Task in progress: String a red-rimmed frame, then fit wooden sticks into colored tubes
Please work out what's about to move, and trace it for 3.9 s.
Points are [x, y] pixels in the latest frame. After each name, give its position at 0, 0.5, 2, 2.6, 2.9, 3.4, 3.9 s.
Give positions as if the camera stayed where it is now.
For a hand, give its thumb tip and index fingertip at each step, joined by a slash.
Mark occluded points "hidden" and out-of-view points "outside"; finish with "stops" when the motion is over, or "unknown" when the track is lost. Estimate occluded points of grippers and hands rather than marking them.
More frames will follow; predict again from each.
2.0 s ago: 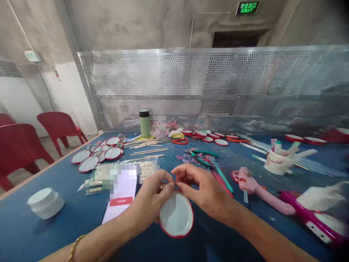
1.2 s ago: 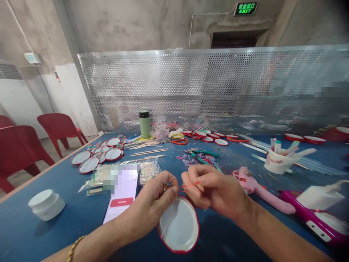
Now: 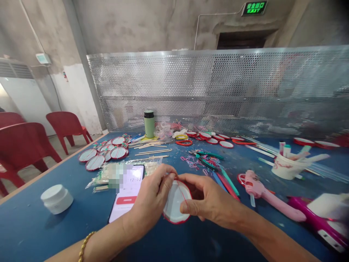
red-rimmed round lid frame: [177, 202] [170, 187] [175, 198] [176, 193] [183, 181] stops
red rubber band: [181, 191] [173, 181] [171, 193] [173, 191] [184, 178] stops
left hand: [172, 174]/[176, 179] [165, 165]/[168, 172] [168, 171]/[171, 181] [170, 166]/[172, 177] [188, 179]/[183, 180] [198, 196]/[185, 183] [199, 198]/[190, 188]
right hand: [178, 209]/[169, 191] [174, 182]/[175, 200] [170, 188]/[170, 206] [179, 179]/[175, 185] [188, 170]/[186, 175] stops

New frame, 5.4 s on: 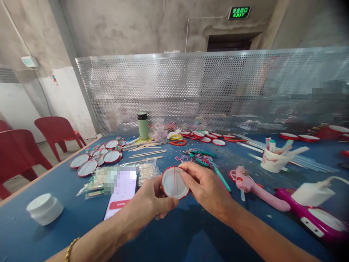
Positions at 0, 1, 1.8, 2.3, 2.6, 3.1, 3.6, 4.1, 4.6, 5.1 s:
red-rimmed round lid frame: [175, 183] [171, 195] [177, 206] [171, 196] [171, 198] [167, 217] [163, 220] [159, 209] [163, 195] [174, 191]
red rubber band: [174, 181] [171, 193] [176, 203] [169, 194] [169, 195] [164, 207] [160, 220] [165, 208] [169, 198] [173, 189]
pale blue-green rubber band: hidden hidden hidden [182, 165] [178, 178] [175, 189] [172, 189] [172, 186] [161, 190] [168, 190]
left hand: [184, 202]/[179, 193] [168, 189]/[168, 193] [167, 199]/[174, 201] [165, 184]/[168, 193] [168, 184]/[173, 181] [179, 189]/[174, 200] [171, 192]/[171, 200] [164, 184]/[164, 191] [164, 169]/[163, 176] [166, 175]/[167, 187]
right hand: [179, 172]/[177, 178] [174, 181]/[173, 186] [195, 163]/[193, 168] [185, 167]/[186, 171] [180, 180]/[181, 184] [178, 189]/[180, 195] [172, 191]/[178, 197] [180, 189]/[177, 197] [172, 189]/[165, 184] [176, 181]/[170, 170]

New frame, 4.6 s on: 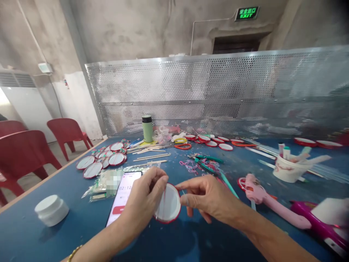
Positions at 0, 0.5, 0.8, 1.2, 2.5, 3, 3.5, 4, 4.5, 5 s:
red-rimmed round lid frame: [167, 203] [178, 199] [176, 208] [177, 210] [175, 197] [164, 180] [159, 174] [160, 175] [163, 179] [171, 195]
red rubber band: [173, 206] [177, 197] [173, 206] [175, 207] [173, 195] [167, 188] [162, 181] [157, 174] [160, 178] [169, 193]
pale blue-green rubber band: [165, 198] [172, 197] [171, 207] [171, 210] [168, 196] hidden hidden hidden hidden [165, 195]
left hand: [168, 176]/[167, 182] [170, 182]/[171, 194] [171, 199]/[166, 209] [172, 199]/[168, 210] [170, 187]/[175, 182] [159, 174]/[163, 165] [154, 168]/[157, 158] [155, 170]/[159, 162] [157, 171]/[160, 163] [167, 182]/[173, 179]
right hand: [176, 198]/[169, 191] [180, 188]/[174, 176] [179, 202]/[169, 197] [176, 206]/[169, 199] [178, 184]/[174, 191] [176, 193]/[175, 195] [174, 196]/[172, 195] [168, 194]/[167, 195] [169, 193]/[170, 200] [185, 173]/[177, 180]

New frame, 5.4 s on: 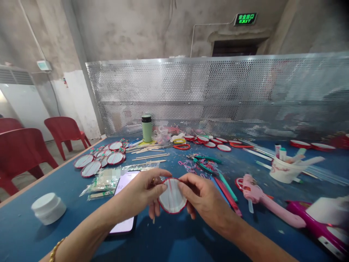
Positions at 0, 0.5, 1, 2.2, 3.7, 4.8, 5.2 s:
red-rimmed round lid frame: [173, 196] [175, 193] [170, 187] [173, 193] [178, 200] [179, 206] [179, 206]
red rubber band: [171, 192] [174, 190] hidden hidden [177, 198] [177, 203] [178, 203]
green-handled pliers: [203, 160] [203, 160] [201, 160] hidden [226, 170] stops
left hand: [172, 185]/[173, 179] [172, 185]/[169, 194] [170, 180]/[163, 189] [170, 185]/[166, 196] [173, 192]/[170, 203] [177, 196]/[173, 207] [176, 196]/[173, 207]
right hand: [177, 183]/[175, 188] [177, 184]/[174, 188] [203, 164]/[205, 167] [201, 155]/[203, 151] [199, 153]/[201, 150] [198, 163]/[199, 162] unknown

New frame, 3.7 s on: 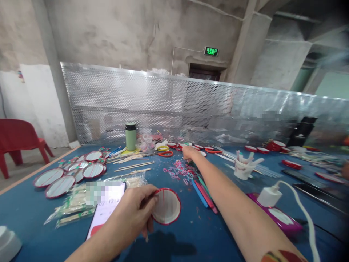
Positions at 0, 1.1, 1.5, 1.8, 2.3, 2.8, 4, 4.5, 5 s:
red-rimmed round lid frame: [165, 206] [166, 211] [167, 211] [166, 210] [165, 210] [166, 207] [170, 220] [174, 213] [174, 225]
yellow rubber band: hidden hidden hidden hidden hidden [161, 184] hidden [166, 191] [176, 193]
left hand: [161, 198]/[158, 210] [164, 203]/[160, 214] [164, 202]/[160, 214] [162, 202]/[160, 213] [162, 202]/[159, 213] [159, 198]/[164, 205] [169, 206]/[165, 220] [168, 202]/[177, 210] [166, 211]/[174, 222]
right hand: [180, 159]/[181, 156] [179, 168]/[181, 167] unknown

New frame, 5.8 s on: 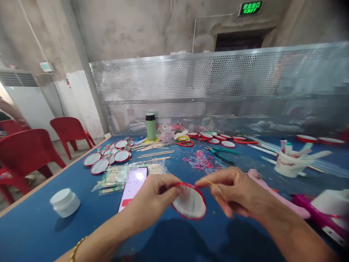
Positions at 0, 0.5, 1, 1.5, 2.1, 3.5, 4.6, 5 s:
red-rimmed round lid frame: [189, 202] [183, 188] [185, 194] [185, 190] [176, 173] [181, 184] [189, 189] [189, 185]
red rubber band: hidden [181, 184] [182, 190] [182, 185] [172, 169] [178, 181] hidden hidden
yellow rubber band: [217, 189] [195, 183] [191, 187] [192, 186] [181, 170] [186, 182] [200, 191] [198, 182]
left hand: [185, 188]/[189, 198] [184, 181]/[186, 188] [183, 187]/[186, 194] [183, 184]/[184, 191] [173, 169]/[179, 170] [177, 176]/[178, 185] [169, 185]/[182, 183] [172, 188]/[181, 189]
right hand: [207, 188]/[191, 187] [188, 189]/[182, 175] [184, 194]/[178, 178] [185, 186]/[190, 197] [190, 175]/[189, 179] [189, 180]/[185, 180] [205, 188]/[196, 182] [204, 180]/[198, 178]

